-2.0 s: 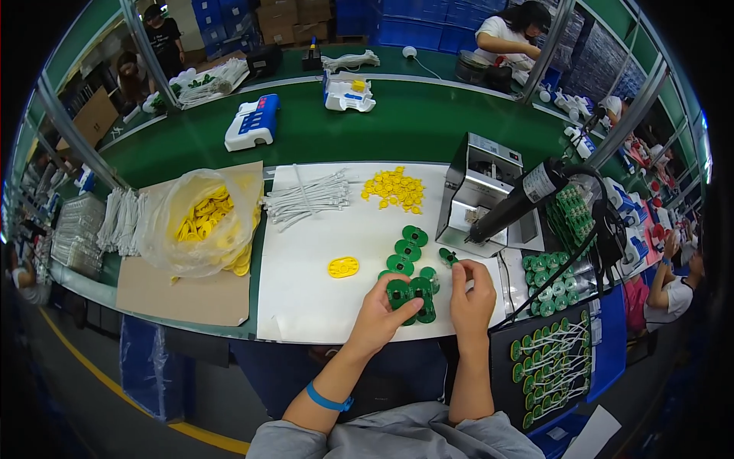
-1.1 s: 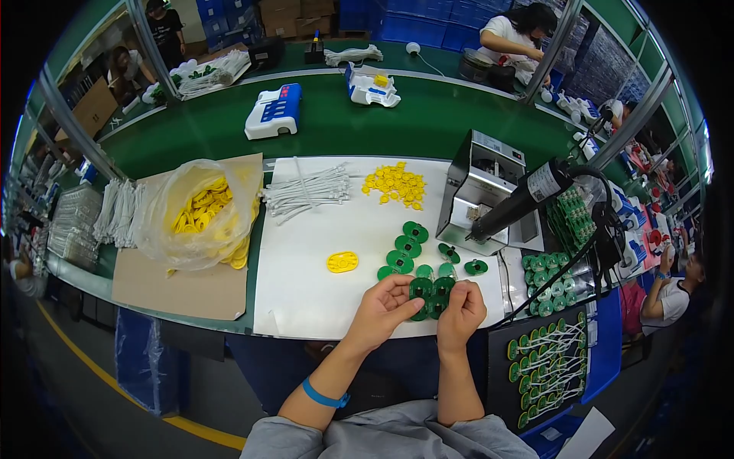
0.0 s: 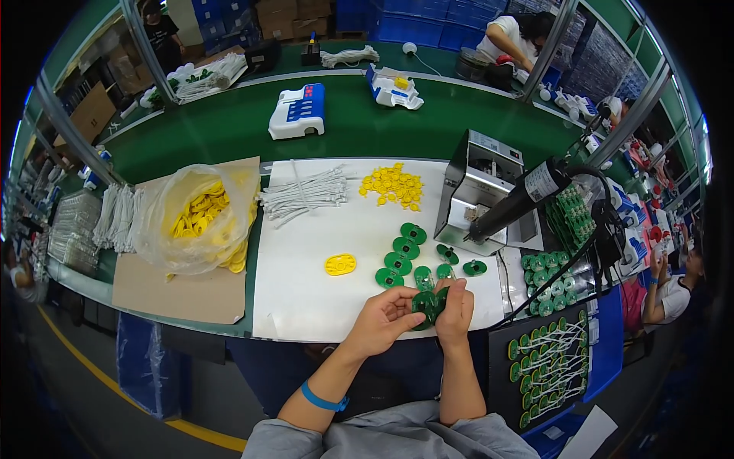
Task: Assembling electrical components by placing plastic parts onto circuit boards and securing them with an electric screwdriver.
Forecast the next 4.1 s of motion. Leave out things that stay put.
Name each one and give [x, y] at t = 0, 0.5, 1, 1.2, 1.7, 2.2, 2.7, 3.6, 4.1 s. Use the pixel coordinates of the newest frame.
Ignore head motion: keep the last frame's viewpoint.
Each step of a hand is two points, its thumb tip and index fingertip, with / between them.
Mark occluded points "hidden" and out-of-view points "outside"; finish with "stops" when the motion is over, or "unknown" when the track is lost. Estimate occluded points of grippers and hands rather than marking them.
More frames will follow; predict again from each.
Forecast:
strip of green circuit boards: [401, 255] [401, 255] [401, 255] [401, 255] [416, 270] [420, 282] [399, 305] [398, 327] [391, 332]
green oval circuit board: [424, 309] [427, 304] [457, 290] hidden hidden hidden hidden hidden hidden
green oval circuit board: [443, 299] [466, 279] [472, 275] hidden hidden hidden hidden hidden hidden
green oval circuit board: [423, 278] [423, 278] [423, 278] [439, 281] [462, 272] hidden hidden hidden hidden
left hand: [420, 319]/[422, 296] [424, 308]/[424, 285] [451, 306]/[454, 266] [432, 298]/[437, 268] [421, 304]/[419, 294] [408, 321]/[421, 312] [394, 332]/[389, 297] [394, 349]/[400, 322] [388, 353]/[396, 329]
right hand: [457, 278]/[434, 302] [472, 264]/[465, 278] [469, 301]/[481, 279] [440, 304]/[453, 276] [460, 292]/[458, 277] [431, 286]/[444, 256] [419, 286]/[422, 289] [416, 280]/[422, 309] [413, 282]/[412, 315]

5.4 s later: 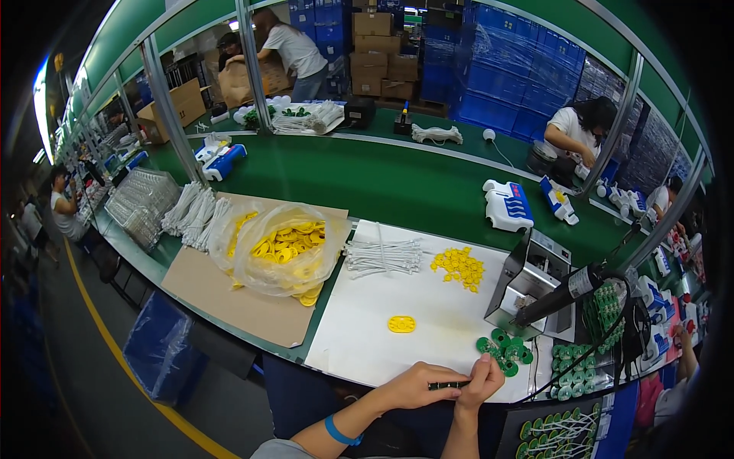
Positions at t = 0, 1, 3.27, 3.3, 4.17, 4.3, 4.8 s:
strip of green circuit boards: [450, 384] [451, 358] hidden hidden hidden hidden hidden
left hand: [455, 394]/[465, 378] [454, 366]/[451, 318] [452, 348]/[443, 313] [451, 347]/[442, 313] [459, 362]/[465, 326] [453, 358]/[454, 321] [400, 329]/[396, 296]
right hand: [485, 355]/[476, 376] [453, 354]/[460, 339] [468, 365]/[466, 362] [474, 365]/[472, 366] [478, 351]/[482, 342] [468, 353]/[472, 344] [438, 362]/[446, 354]

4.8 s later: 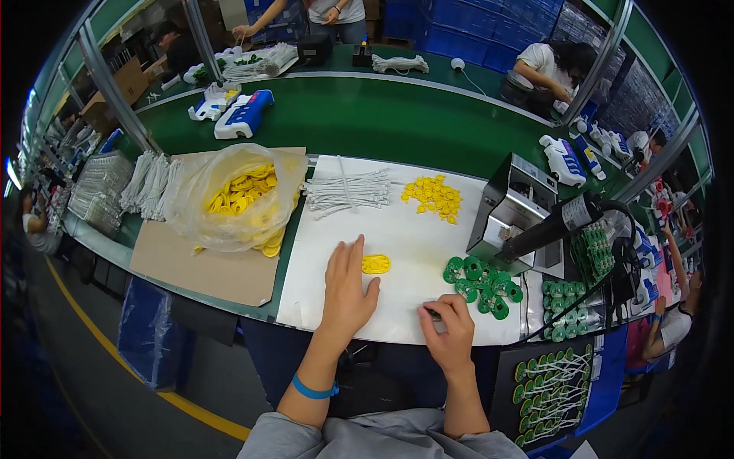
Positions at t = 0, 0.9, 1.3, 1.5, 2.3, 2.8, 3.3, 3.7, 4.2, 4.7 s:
black electric screwdriver: [553, 226] [553, 226] [553, 226] [553, 226] [553, 226] [553, 226] [553, 226] [553, 226] [553, 228] [570, 255]
yellow oval plastic part: [375, 264] hidden hidden hidden [452, 287] [449, 286] [447, 287] [456, 285] hidden hidden
green oval circuit board: hidden [449, 292] [454, 288] [455, 289] [457, 291] [453, 290] [451, 292] [453, 289] [462, 288] [478, 286]
left hand: [370, 278]/[360, 238] [443, 305]/[447, 258] [449, 301]/[444, 252] [454, 302]/[450, 252] [447, 290]/[449, 261] [442, 291]/[445, 266] [443, 293]/[445, 268] [456, 301]/[457, 280] [459, 296]/[463, 281] [476, 295]/[477, 281]
right hand: [419, 315]/[428, 306] [457, 287]/[458, 286] [464, 280]/[465, 276] [463, 283]/[459, 281] [465, 282]/[460, 281] [463, 281]/[456, 282] [459, 282]/[453, 287] [468, 280]/[456, 278] [581, 239]/[576, 212] [584, 249]/[580, 230]

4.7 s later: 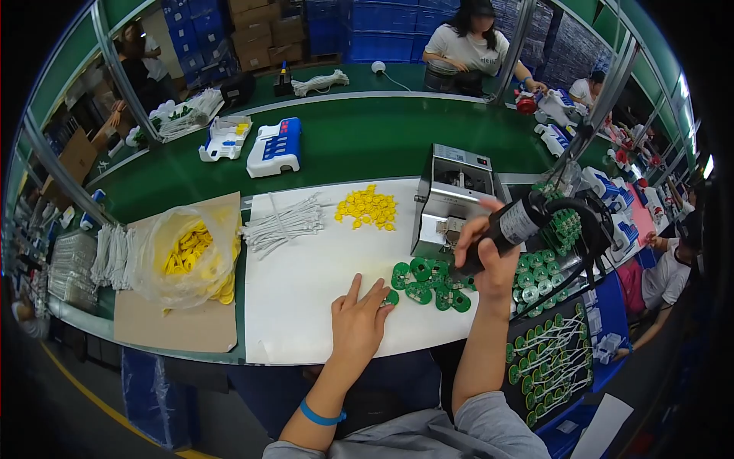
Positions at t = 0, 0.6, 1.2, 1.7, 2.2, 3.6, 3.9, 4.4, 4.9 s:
black electric screwdriver: [502, 233] [490, 193] [451, 253] [432, 255] [430, 265] [431, 265] [423, 263] [419, 260] [413, 255]
green oval circuit board: [389, 297] [390, 292] [369, 293] [361, 292] [337, 291] [338, 290] [343, 294] stops
left hand: [389, 307]/[387, 292] [389, 302]/[387, 288] [369, 301]/[367, 287] [361, 302]/[358, 287] [350, 309]/[347, 290] [348, 306]/[338, 286] [345, 304]/[342, 292] stops
right hand: [481, 239]/[479, 214] [455, 183]/[468, 176] [402, 253]/[410, 228] [380, 258]/[389, 234] [396, 272]/[384, 240] [388, 268]/[393, 234] [374, 266]/[381, 234] [366, 265]/[375, 232] [351, 262]/[362, 239]

